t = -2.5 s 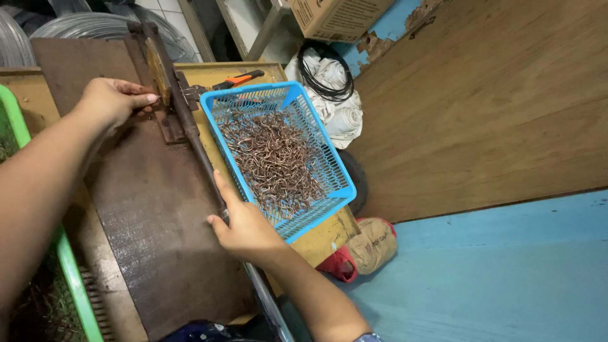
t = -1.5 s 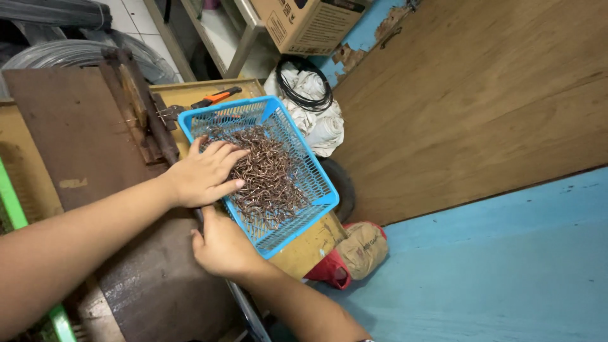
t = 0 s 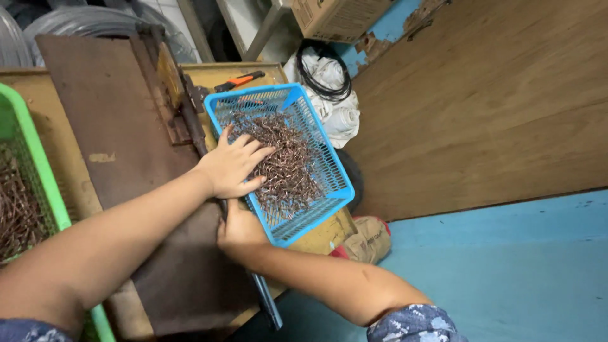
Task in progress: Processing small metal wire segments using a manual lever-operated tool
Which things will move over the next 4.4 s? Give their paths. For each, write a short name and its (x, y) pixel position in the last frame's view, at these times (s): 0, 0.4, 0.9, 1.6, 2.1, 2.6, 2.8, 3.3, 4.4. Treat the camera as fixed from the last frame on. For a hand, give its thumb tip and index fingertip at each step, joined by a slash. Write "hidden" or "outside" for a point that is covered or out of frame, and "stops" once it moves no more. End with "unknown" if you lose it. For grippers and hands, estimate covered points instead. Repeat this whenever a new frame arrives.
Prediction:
bent copper wire segments: hidden hidden hidden (147, 101) (153, 126) (137, 193) (152, 197) hidden hidden
left hand: (264, 181)/(271, 151) (262, 180)/(266, 150) (233, 148)/(228, 120) (142, 101)/(144, 97) (149, 126)/(150, 118) (95, 188)/(105, 191) (135, 178)/(142, 187) (67, 209)/(38, 143) outside
right hand: (220, 220)/(228, 206) (222, 219)/(227, 204) (208, 221)/(226, 184) (212, 228)/(222, 177) (219, 218)/(226, 154) (213, 230)/(221, 184) (211, 227)/(218, 185) (211, 229)/(217, 186) (215, 216)/(223, 176)

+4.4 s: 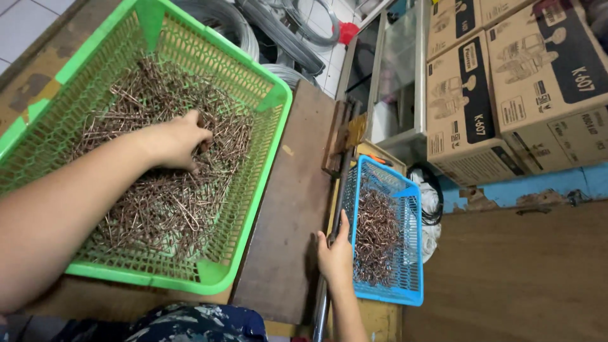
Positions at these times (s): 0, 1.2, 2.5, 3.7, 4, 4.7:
bent copper wire segments: hidden hidden (226, 128) (219, 136) (210, 133) (221, 129)
left hand: (195, 176)/(211, 142) (216, 177)/(218, 122) (225, 138)/(228, 126) (215, 141)/(217, 137) (208, 139)/(205, 133) (220, 125)/(212, 121)

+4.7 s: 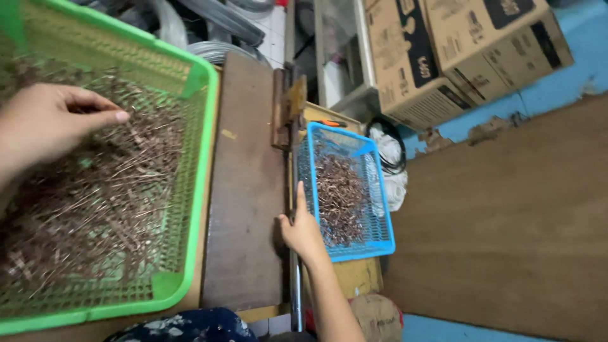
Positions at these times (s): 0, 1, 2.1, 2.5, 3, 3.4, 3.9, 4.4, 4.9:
long metal lever handle: (294, 185) (320, 184) (299, 183) (297, 181) (295, 184) (289, 190) (289, 187) stops
bent copper wire segments: (133, 122) (258, 118) (273, 122) stops
left hand: (130, 117)/(121, 115) (248, 114)/(244, 117) (271, 118)/(267, 116) (272, 119)/(269, 118) (289, 110)/(279, 91) (334, 197)/(337, 172) (330, 199)/(337, 175) (326, 197)/(335, 178) (323, 197)/(334, 175)
right hand: (281, 217)/(303, 180) (313, 209)/(324, 170) (289, 216)/(305, 180) (289, 214)/(303, 180) (287, 214)/(304, 182) (279, 214)/(290, 204) (281, 214)/(290, 210) (278, 215)/(285, 213) (276, 213)/(284, 210)

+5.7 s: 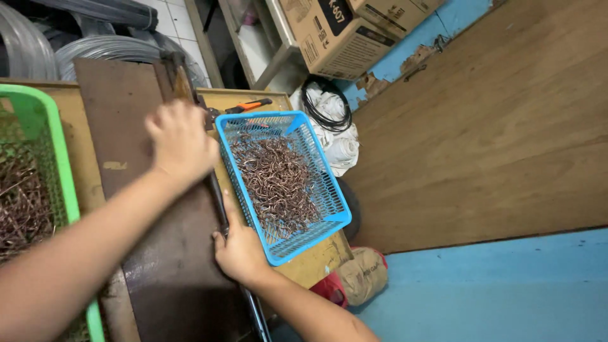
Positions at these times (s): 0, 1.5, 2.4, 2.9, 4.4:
long metal lever handle: (219, 199) (220, 196) (218, 197) (216, 194) (214, 185)
left hand: (207, 142)/(197, 120) (137, 189)/(132, 191) unknown

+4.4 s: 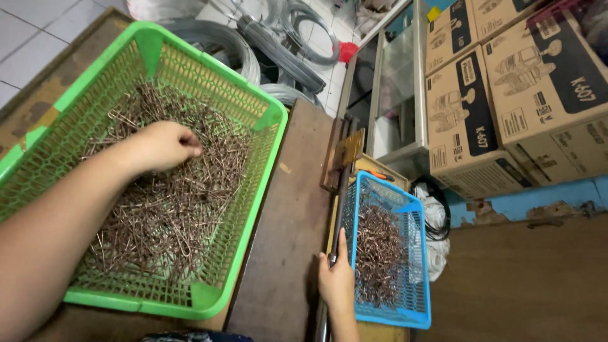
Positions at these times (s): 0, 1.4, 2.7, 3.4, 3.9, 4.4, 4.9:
long metal lever handle: (338, 223) (337, 225) (336, 226) (338, 227) (339, 224) (338, 234) (365, 241)
bent copper wire segments: hidden hidden hidden hidden (210, 159) (199, 164) (309, 165)
left hand: (202, 153)/(202, 150) (180, 151)/(208, 131) (214, 165)/(217, 162) (206, 154)/(210, 142) (216, 162)/(207, 147) (196, 164)/(187, 160) (293, 167)/(295, 159)
right hand: (323, 255)/(345, 228) (322, 255)/(344, 229) (321, 259)/(343, 232) (323, 260)/(344, 233) (323, 259)/(345, 232) (322, 261)/(344, 234) (353, 261)/(370, 227)

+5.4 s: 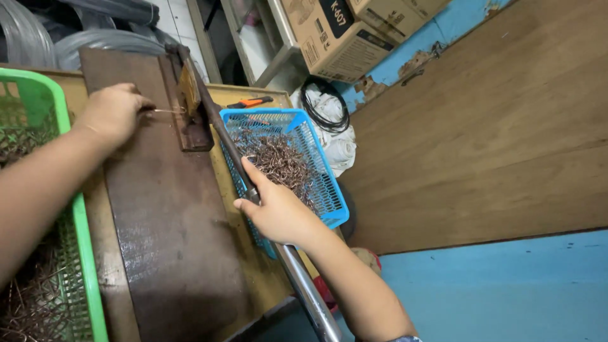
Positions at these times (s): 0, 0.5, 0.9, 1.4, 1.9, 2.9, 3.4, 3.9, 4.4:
long metal lever handle: (243, 173) (242, 171) (241, 171) (235, 175) (224, 181) (222, 181) (222, 184) stops
bent copper wire segments: (165, 111) (168, 108) (173, 110) (181, 111) (187, 115) (186, 109) stops
left hand: (145, 114)/(154, 107) (153, 112)/(154, 104) (161, 115)/(162, 108) (172, 113)/(173, 105) (181, 115)/(181, 107) (179, 110)/(168, 78) (272, 189)/(271, 163) (270, 193)/(271, 168) (270, 194)/(274, 168)
right hand: (238, 202)/(243, 158) (237, 201)/(243, 158) (235, 201)/(240, 156) (233, 207)/(238, 162) (220, 218)/(230, 177) (218, 216)/(232, 178) (217, 223)/(231, 216) (214, 219)/(230, 220) (221, 222)/(229, 222)

